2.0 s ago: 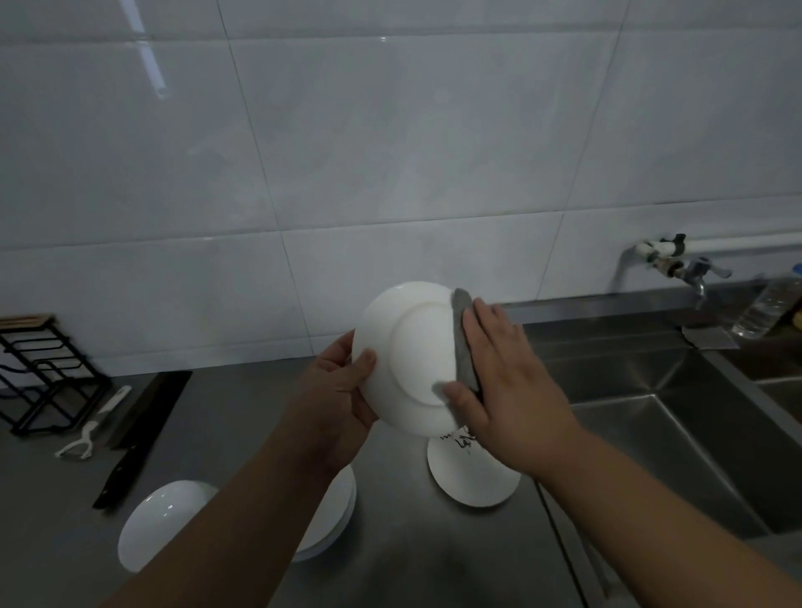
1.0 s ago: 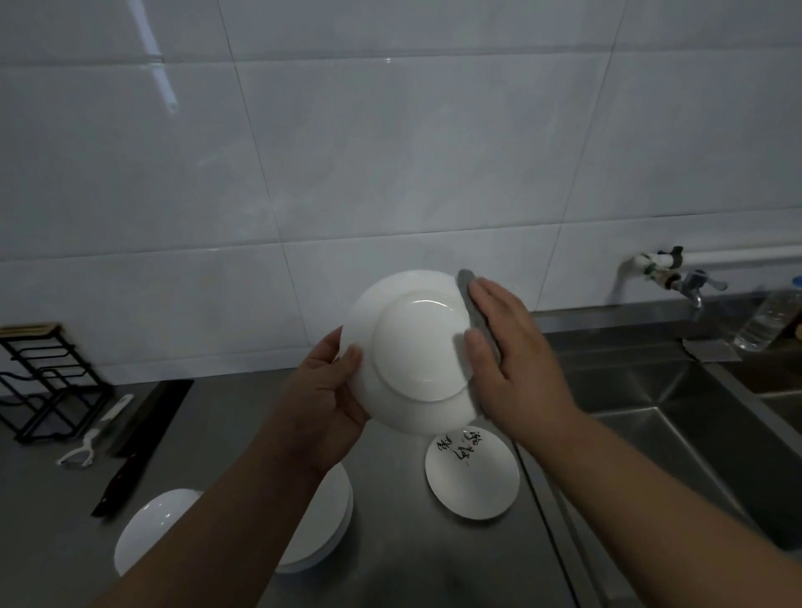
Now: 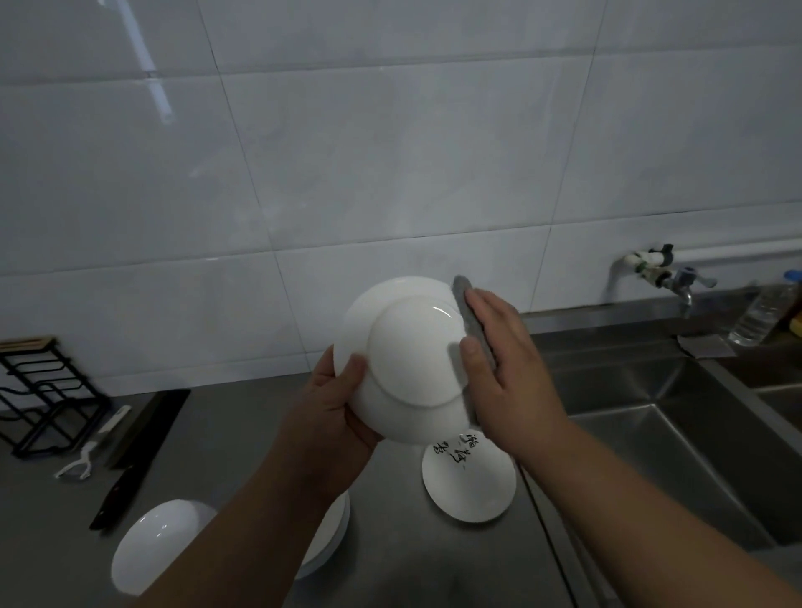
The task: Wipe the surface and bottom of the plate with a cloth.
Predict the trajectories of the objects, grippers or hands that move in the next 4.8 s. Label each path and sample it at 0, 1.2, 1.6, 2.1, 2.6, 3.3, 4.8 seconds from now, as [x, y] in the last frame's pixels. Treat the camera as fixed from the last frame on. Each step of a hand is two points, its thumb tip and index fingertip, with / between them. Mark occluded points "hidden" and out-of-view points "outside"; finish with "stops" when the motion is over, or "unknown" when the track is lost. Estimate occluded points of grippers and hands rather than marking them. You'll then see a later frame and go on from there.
gray cloth: [471, 320] [476, 354] [463, 308] [420, 328] [459, 410] [526, 525] [510, 451]
white plate with black calligraphy: [411, 360] [416, 334] [402, 323] [395, 316] [387, 365] [452, 482] [471, 468]
left hand: [362, 355]/[378, 328] [389, 356]/[370, 312] [356, 339]/[369, 312] [365, 342]/[369, 319] [334, 375]/[349, 351] [415, 463]/[410, 483] [457, 469]/[430, 447]
right hand: [470, 333]/[479, 283] [459, 368]/[479, 318] [451, 329]/[470, 278] [380, 399]/[414, 322] [465, 335]/[450, 330] [522, 464]/[513, 507] [506, 455]/[504, 449]

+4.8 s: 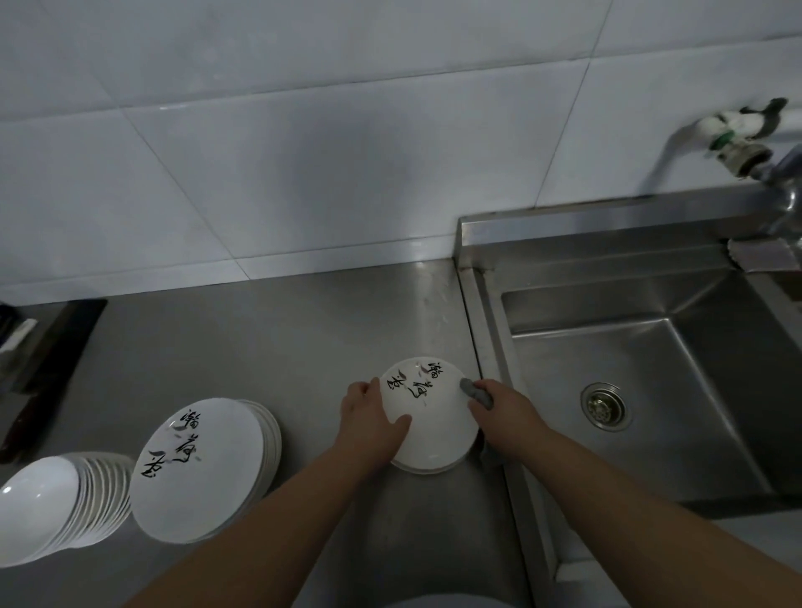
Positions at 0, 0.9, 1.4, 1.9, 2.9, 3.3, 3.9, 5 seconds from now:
gray cloth: [477, 395] [276, 447] [266, 452] [317, 490] [357, 511] [346, 487] [350, 496] [364, 487]
white plate with black calligraphy: [198, 469] [198, 469] [197, 469] [234, 490] [333, 540] [343, 531] [341, 524] [343, 525]
left hand: [408, 417]/[381, 385] [154, 509]/[135, 474] [158, 516]/[142, 494] [187, 535]/[167, 490] [297, 573]/[273, 514] [302, 575]/[293, 515] stops
right hand: [471, 401]/[471, 390] [242, 451]/[270, 421] [247, 461]/[260, 431] [295, 494]/[303, 466] [344, 531]/[373, 476] [303, 563]/[341, 480] [316, 599]/[337, 506] [346, 564]/[374, 486]

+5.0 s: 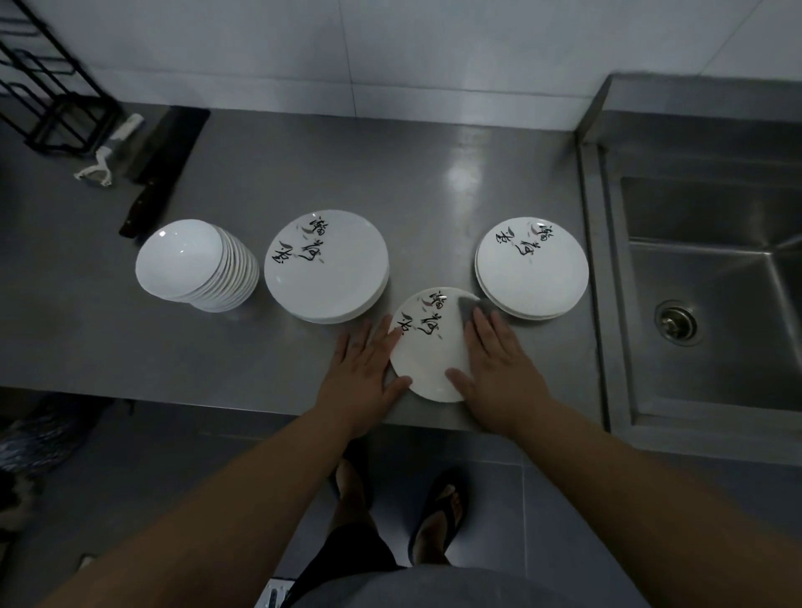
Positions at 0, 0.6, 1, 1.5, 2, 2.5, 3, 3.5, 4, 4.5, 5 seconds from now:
gray cloth: [471, 313] [472, 368] [474, 370] [475, 369] [472, 374] [486, 371] [461, 406] [525, 421] [547, 257] [585, 23] outside
white plate with black calligraphy: [444, 343] [444, 343] [441, 350] [447, 349] [442, 355] [450, 348] [443, 348] [444, 351] [486, 178] [437, 86] [440, 27]
left hand: [405, 376]/[395, 327] [417, 388]/[393, 344] [418, 403]/[403, 391] [423, 398]/[404, 379] [442, 412]/[424, 384] [426, 402]/[415, 387] [432, 409]/[418, 381] [417, 358]/[399, 329] [382, 156]/[398, 185] [351, 31]/[375, 5] outside
right hand: [451, 368]/[474, 320] [433, 429]/[454, 373] [440, 429]/[459, 379] [445, 431]/[460, 375] [448, 437]/[455, 382] [451, 424]/[467, 381] [471, 396]/[478, 412] [492, 350]/[504, 361] [611, 160]/[574, 200] outside [283, 106]/outside

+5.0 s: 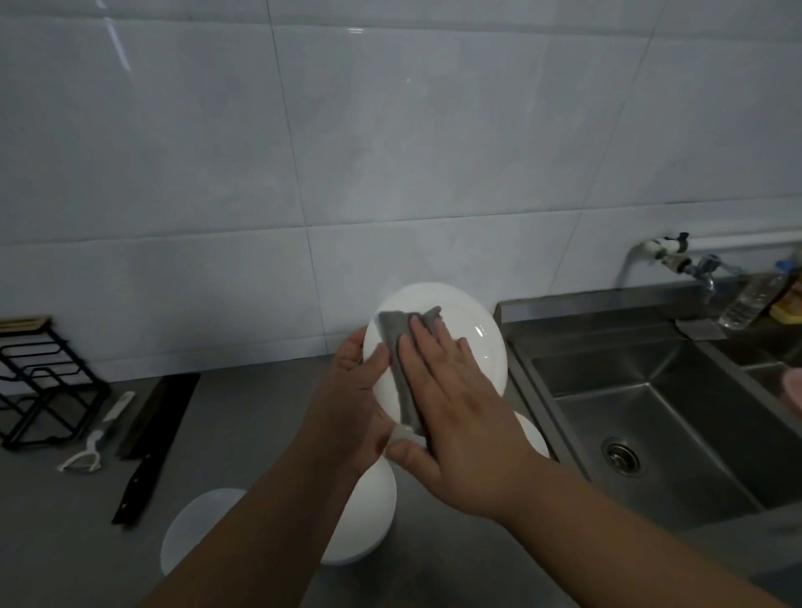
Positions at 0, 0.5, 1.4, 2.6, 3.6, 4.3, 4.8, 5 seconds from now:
gray cloth: [403, 351] [466, 352] [593, 277] [643, 312] [623, 290] [587, 279] [570, 345] [580, 421]
white plate with black calligraphy: [436, 355] [439, 338] [535, 347] [552, 316] [541, 311] [504, 312] [494, 359] [492, 410]
left hand: [387, 347]/[396, 330] [395, 330]/[400, 304] [506, 329]/[500, 298] [543, 331]/[519, 293] [556, 334]/[527, 294] [494, 322]/[491, 297] [468, 361]/[474, 340] [459, 385]/[461, 370]
right hand: [384, 431]/[405, 338] [441, 457]/[442, 354] [599, 297]/[584, 238] [636, 320]/[643, 269] [625, 298]/[623, 259] [602, 290]/[596, 256] [562, 310]/[548, 303] [560, 379]/[550, 396]

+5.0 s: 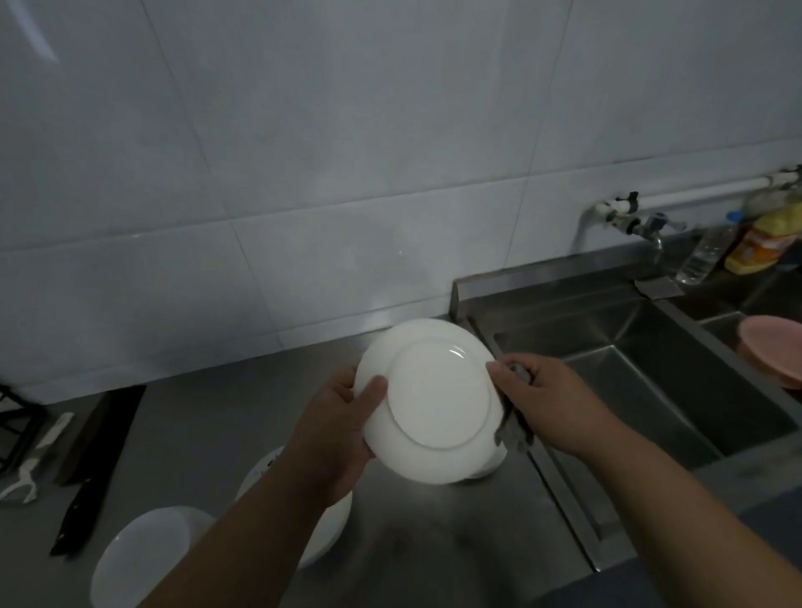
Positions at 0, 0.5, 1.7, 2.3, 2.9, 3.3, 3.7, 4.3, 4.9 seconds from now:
gray cloth: [514, 404] [542, 466] [501, 411] [410, 444] [354, 481] [385, 487] [477, 515] [474, 507] [413, 505]
white plate with black calligraphy: [430, 400] [476, 455] [463, 429] stops
white plate with black calligraphy: [294, 504] [294, 504] [294, 504] [294, 504] [292, 502] [316, 492] [415, 528] [432, 546] [428, 540]
left hand: [383, 380]/[390, 362] [440, 429]/[441, 444] [457, 442]/[427, 433] [313, 496]/[288, 480] [273, 539]/[244, 529] [295, 534]/[266, 498] [392, 575]/[368, 529] [411, 597]/[373, 542] [407, 594]/[375, 537]
right hand: [492, 361]/[483, 380] [530, 415]/[525, 459] [499, 423]/[495, 411] [387, 449]/[411, 452] [340, 493]/[346, 462] [366, 495]/[370, 466] [461, 531]/[462, 503] [460, 511]/[462, 490] [397, 581]/[402, 512]

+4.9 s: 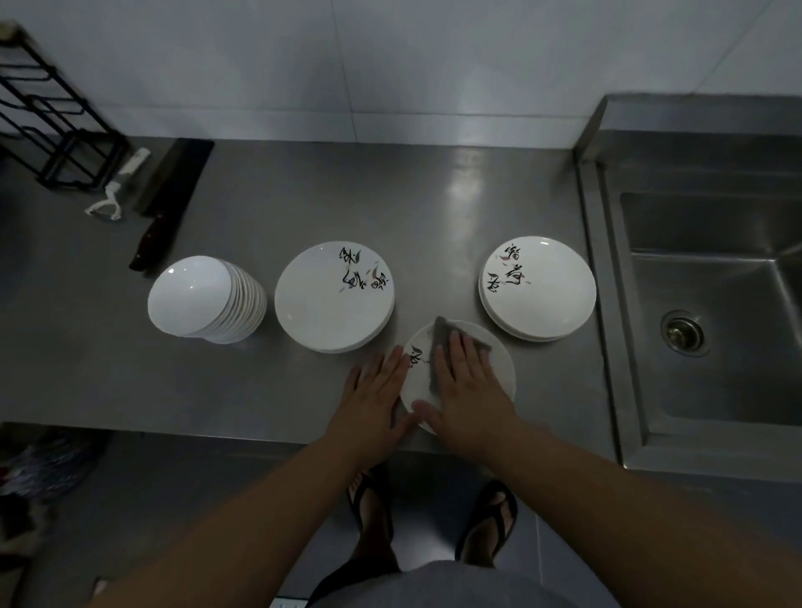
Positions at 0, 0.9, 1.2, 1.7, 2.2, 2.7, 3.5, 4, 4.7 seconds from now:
gray cloth: [451, 341] [472, 333] [478, 341] [500, 367] [500, 375] [499, 380] [494, 382] [499, 397] [546, 481]
left hand: [420, 410]/[404, 355] [417, 409]/[401, 350] [416, 408]/[401, 350] [420, 413]/[401, 352] [431, 423]/[412, 391] [443, 440]/[427, 404] [451, 439]/[442, 407] [439, 436]/[424, 394] [441, 414]/[415, 367]
right hand: [414, 397]/[438, 344] [467, 395]/[468, 341] [462, 401]/[476, 342] [468, 421]/[488, 370] [467, 426]/[486, 376] [473, 429]/[484, 382] [464, 431]/[479, 384] [455, 457]/[479, 403] [504, 386]/[514, 410]

